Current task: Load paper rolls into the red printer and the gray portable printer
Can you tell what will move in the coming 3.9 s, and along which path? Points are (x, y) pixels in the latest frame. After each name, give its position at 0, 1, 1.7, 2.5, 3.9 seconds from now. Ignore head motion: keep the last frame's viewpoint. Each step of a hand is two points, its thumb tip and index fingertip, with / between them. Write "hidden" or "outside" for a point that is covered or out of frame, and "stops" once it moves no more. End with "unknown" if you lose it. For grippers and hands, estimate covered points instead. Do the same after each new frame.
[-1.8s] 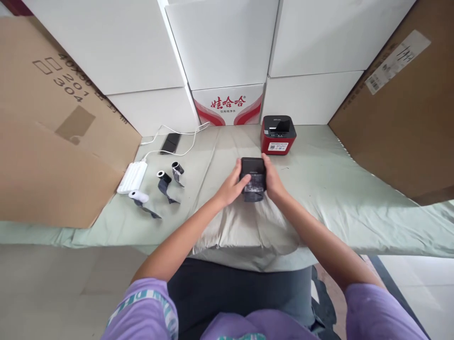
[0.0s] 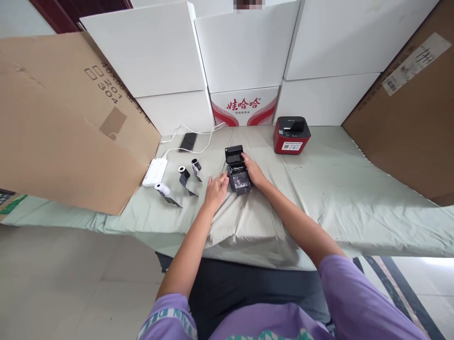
right hand: (243, 157)/(236, 155) (239, 147)/(232, 140) (241, 165)/(238, 163) (244, 165)/(239, 163) (247, 166)/(240, 163)

